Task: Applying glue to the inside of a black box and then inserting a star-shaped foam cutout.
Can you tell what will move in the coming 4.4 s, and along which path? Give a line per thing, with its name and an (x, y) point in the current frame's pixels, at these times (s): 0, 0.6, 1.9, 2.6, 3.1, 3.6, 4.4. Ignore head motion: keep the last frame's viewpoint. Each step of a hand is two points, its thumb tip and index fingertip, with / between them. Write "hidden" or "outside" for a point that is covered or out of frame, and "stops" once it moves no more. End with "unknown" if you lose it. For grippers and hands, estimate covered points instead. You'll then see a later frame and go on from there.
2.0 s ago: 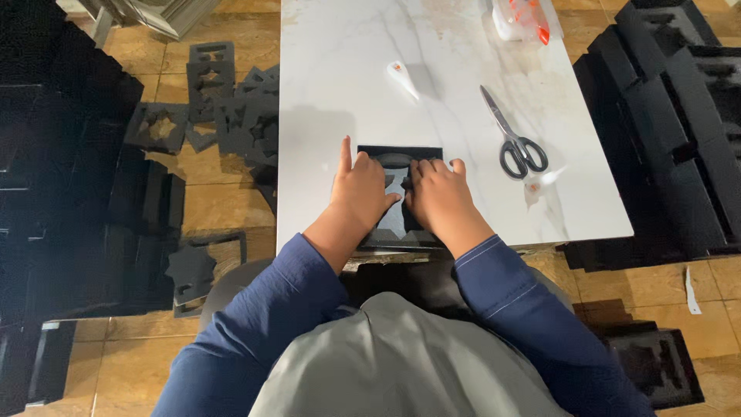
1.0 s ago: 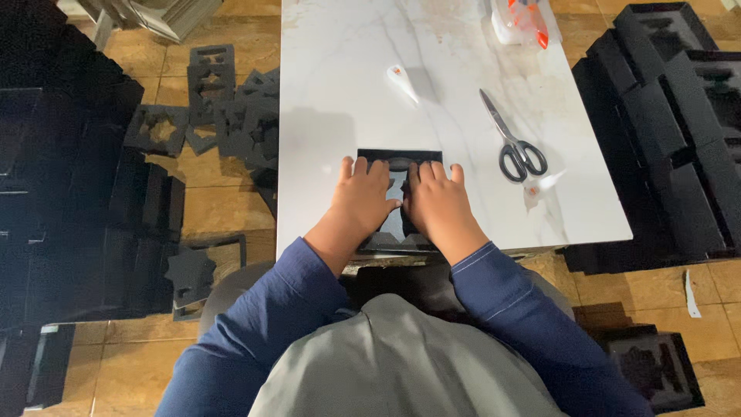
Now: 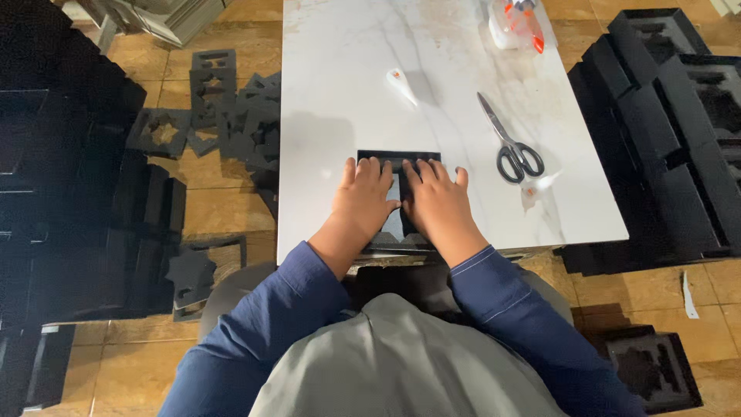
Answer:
left hand: (400, 202)/(386, 165) (400, 203)/(386, 165) (394, 250)/(364, 230) (366, 260)/(363, 250) (366, 259)/(360, 250) (398, 264)/(375, 244) (394, 209)/(385, 179)
right hand: (407, 199)/(406, 164) (407, 200)/(406, 164) (409, 242)/(431, 232) (431, 257)/(441, 253) (426, 260)/(437, 254) (405, 249)/(423, 246) (403, 202)/(408, 175)

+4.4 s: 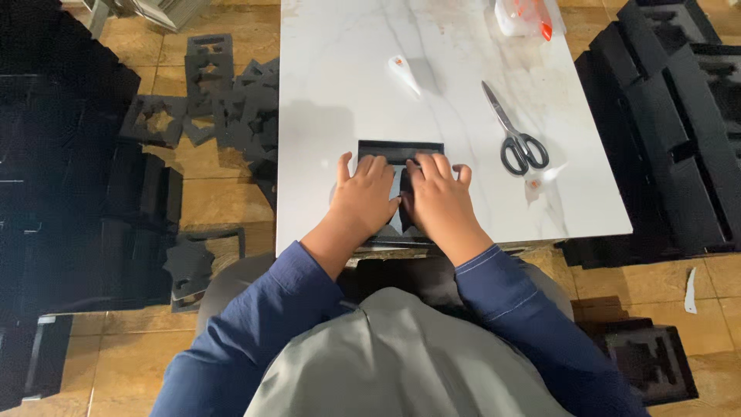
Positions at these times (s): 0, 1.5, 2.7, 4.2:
black box with star-cutout foam insert: (401, 192) (401, 192) (401, 192) (412, 211)
left hand: (396, 201)/(387, 170) (379, 183)/(373, 178) (377, 256)/(374, 239) (400, 229)/(367, 177)
right hand: (405, 194)/(411, 166) (412, 186)/(426, 177) (422, 260)/(426, 237) (438, 233)/(461, 193)

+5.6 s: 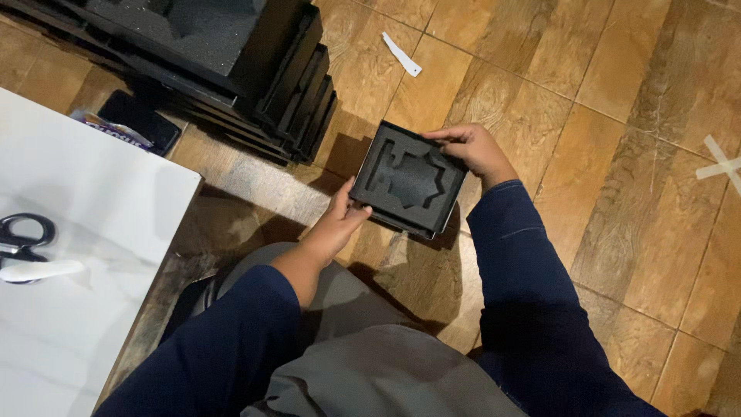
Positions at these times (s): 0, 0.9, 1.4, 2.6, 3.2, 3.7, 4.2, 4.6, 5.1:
black box with star-cutout foam insert: (410, 177) (363, 205) (365, 214) hidden hidden hidden (337, 303) stops
left hand: (372, 206)/(354, 179) (321, 278)/(289, 230) (320, 293)/(287, 242) outside outside outside outside outside outside
right hand: (438, 153)/(424, 133) (419, 209)/(428, 179) (427, 215)/(438, 184) outside outside outside outside outside outside

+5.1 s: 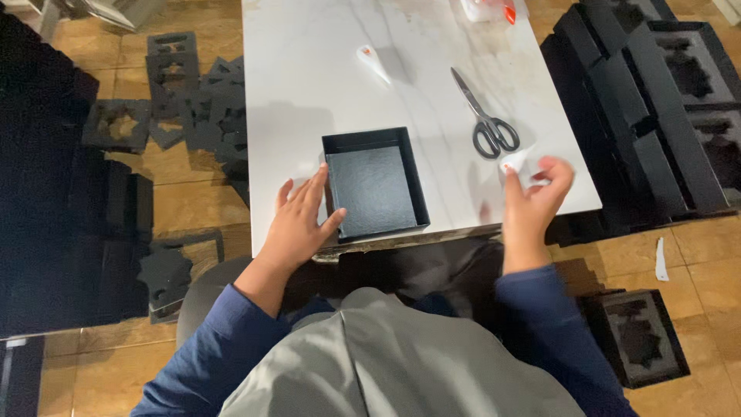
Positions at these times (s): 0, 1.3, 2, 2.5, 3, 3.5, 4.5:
white glue bottle with long nozzle: (513, 162) (371, 138) (364, 139) (364, 139) (364, 139) (369, 151) (369, 164)
left hand: (349, 212)/(324, 167) (339, 204)/(323, 168) (338, 205)/(324, 170) (336, 204)/(324, 170) (335, 205)/(324, 170) (326, 203)/(322, 171) (324, 204)/(323, 171)
right hand: (507, 170)/(543, 163) (374, 142)/(375, 134) (369, 141)/(369, 135) (368, 141)/(368, 136) (368, 141)/(368, 136) (372, 153)/(372, 148) (372, 166)/(371, 159)

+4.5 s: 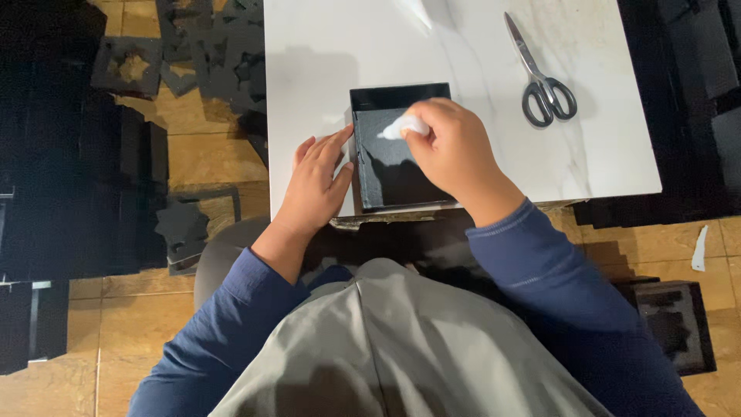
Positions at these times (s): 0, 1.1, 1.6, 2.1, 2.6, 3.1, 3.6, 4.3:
white glue bottle with long nozzle: (408, 127) (413, 176) (413, 146) (429, 122) (405, 100) (432, 98) (473, 94) (458, 94)
right hand: (408, 129)/(408, 120) (416, 180)/(409, 168) (415, 149)/(411, 139) (428, 124)/(430, 113) (407, 104)/(407, 102) (434, 102)/(436, 97) (478, 98)/(479, 99) (465, 99)/(466, 94)

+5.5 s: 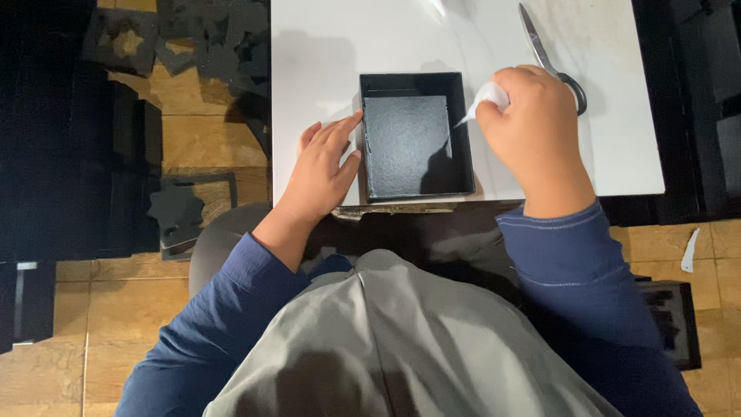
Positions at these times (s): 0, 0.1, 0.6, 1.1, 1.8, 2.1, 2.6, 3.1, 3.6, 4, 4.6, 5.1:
empty black box: (416, 137) (416, 137) (416, 137) (416, 137) (409, 146) (420, 138) (429, 151) stops
white glue bottle with long nozzle: (490, 100) (493, 109) (492, 148) (506, 118) (559, 136) (540, 120) (494, 109) (464, 97) (491, 103) (518, 117) (527, 116) (612, 141)
left hand: (355, 156)/(361, 117) (354, 154)/(360, 116) (355, 155)/(361, 115) (356, 155)/(359, 117) (342, 119)/(333, 120) (387, 209)/(383, 178) (389, 205)/(364, 144) (385, 204)/(368, 141) (385, 204)/(371, 140) stops
right hand: (499, 105)/(514, 112) (504, 117)/(519, 126) (502, 154)/(521, 163) (508, 124)/(511, 110) (562, 137)/(570, 132) (540, 123)/(555, 113) (492, 111)/(498, 101) (465, 98)/(467, 93) (493, 103)/(493, 98) (520, 118)/(523, 114) (526, 119)/(534, 109) (603, 150)/(620, 147)

